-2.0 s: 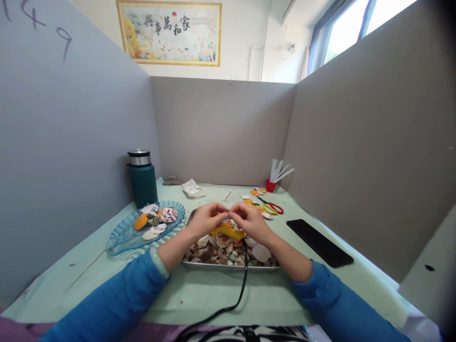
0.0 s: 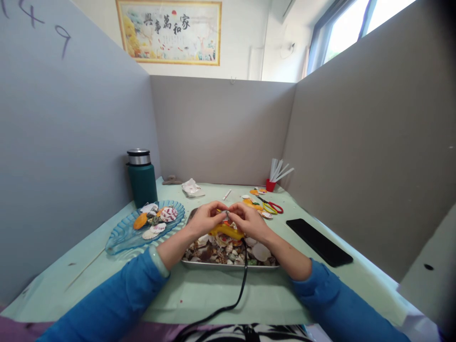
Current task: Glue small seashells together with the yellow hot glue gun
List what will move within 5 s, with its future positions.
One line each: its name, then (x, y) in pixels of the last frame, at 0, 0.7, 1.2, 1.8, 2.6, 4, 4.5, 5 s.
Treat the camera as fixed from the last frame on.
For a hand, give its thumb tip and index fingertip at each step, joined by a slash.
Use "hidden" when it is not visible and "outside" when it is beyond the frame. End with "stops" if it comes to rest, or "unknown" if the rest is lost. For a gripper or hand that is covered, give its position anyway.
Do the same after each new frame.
yellow hot glue gun: (227, 230) (227, 230) (227, 230) (227, 230) (227, 230) (228, 199) (239, 193) (239, 191)
small glued seashell cluster: (226, 215) (226, 211) (226, 210) (225, 213) (224, 214) (205, 195) hidden hidden
left hand: (228, 215)/(228, 212) (227, 210)/(226, 208) (229, 209)/(226, 208) (226, 207)/(228, 207) (227, 208)/(227, 208) (211, 196)/(204, 189) (226, 226)/(227, 219) (222, 228)/(221, 222)
right hand: (229, 214)/(228, 214) (231, 212)/(226, 209) (229, 214)/(228, 210) (229, 214)/(227, 210) (229, 214)/(226, 212) (233, 207)/(237, 202) (242, 197)/(237, 200) (234, 209)/(239, 201)

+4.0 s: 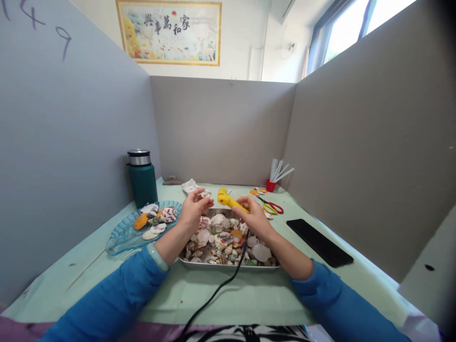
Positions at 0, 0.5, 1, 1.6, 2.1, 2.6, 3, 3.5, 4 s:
yellow hot glue gun: (228, 199) (239, 193) (239, 191) (233, 196) (228, 208) (231, 203) (233, 199) (232, 204) (238, 200)
left hand: (211, 197)/(204, 190) (226, 226)/(227, 219) (222, 229)/(221, 223) (223, 230)/(220, 223) (224, 231)/(220, 225) (222, 233)/(221, 227) stops
right hand: (233, 207)/(237, 203) (242, 197)/(237, 200) (234, 210)/(239, 201) (234, 214)/(241, 216) (235, 220)/(240, 220) unknown

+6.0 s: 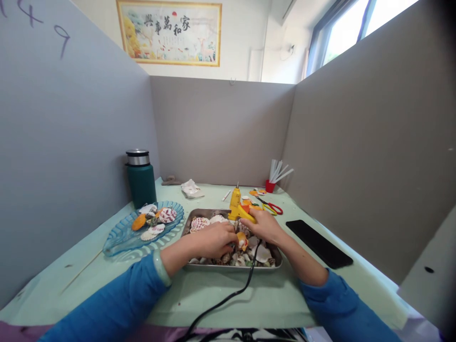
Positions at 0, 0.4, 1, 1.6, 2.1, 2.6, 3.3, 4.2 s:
yellow hot glue gun: (238, 206) (238, 206) (244, 215) stops
left hand: (232, 250)/(240, 248) (229, 252)/(234, 247) (227, 250)/(227, 240) (226, 242)/(224, 237) (226, 220)/(221, 215) (231, 220)/(226, 215) (234, 221)/(233, 222) (231, 215)/(231, 217)
right hand: (241, 218)/(249, 220) (242, 219)/(250, 219) (237, 235)/(240, 234) (235, 247)/(232, 249) (234, 235)/(232, 239) (236, 216)/(235, 218) (234, 216)/(232, 218) (234, 219)/(232, 208)

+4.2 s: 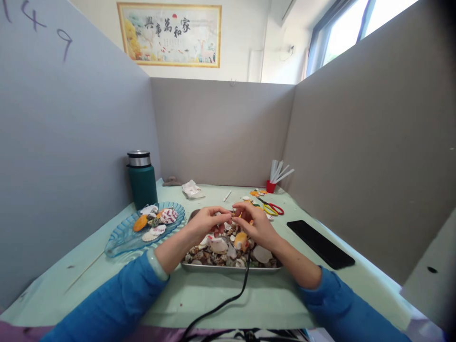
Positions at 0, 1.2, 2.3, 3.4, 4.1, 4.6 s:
left hand: (232, 216)/(231, 218) (235, 222)/(230, 222) (234, 226)/(227, 225) (233, 221)/(228, 221) (227, 214)/(230, 213) (231, 223)/(232, 217)
right hand: (235, 220)/(232, 209) (236, 219)/(235, 219) (234, 224)/(232, 225) (234, 222)/(233, 222) (232, 210)/(231, 212) (233, 217)/(230, 218)

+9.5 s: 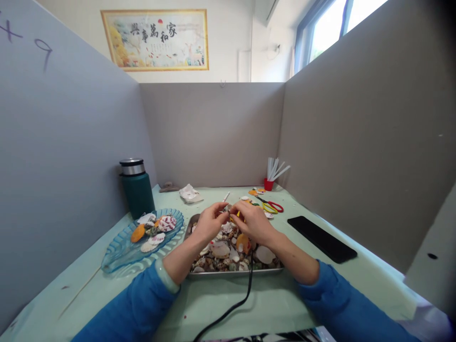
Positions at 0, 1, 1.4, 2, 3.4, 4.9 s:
yellow hot glue gun: (240, 217) (240, 217) (240, 217) (240, 217) (242, 215) (238, 203)
left hand: (231, 214)/(231, 206) (233, 211)/(235, 208) (233, 212)/(236, 210) (233, 210)/(236, 208) (224, 207)/(227, 208) (223, 207)/(216, 205)
right hand: (233, 215)/(233, 216) (231, 216)/(227, 206) (231, 214)/(228, 207) (231, 212)/(228, 204) (238, 217)/(245, 215) (233, 219)/(230, 215)

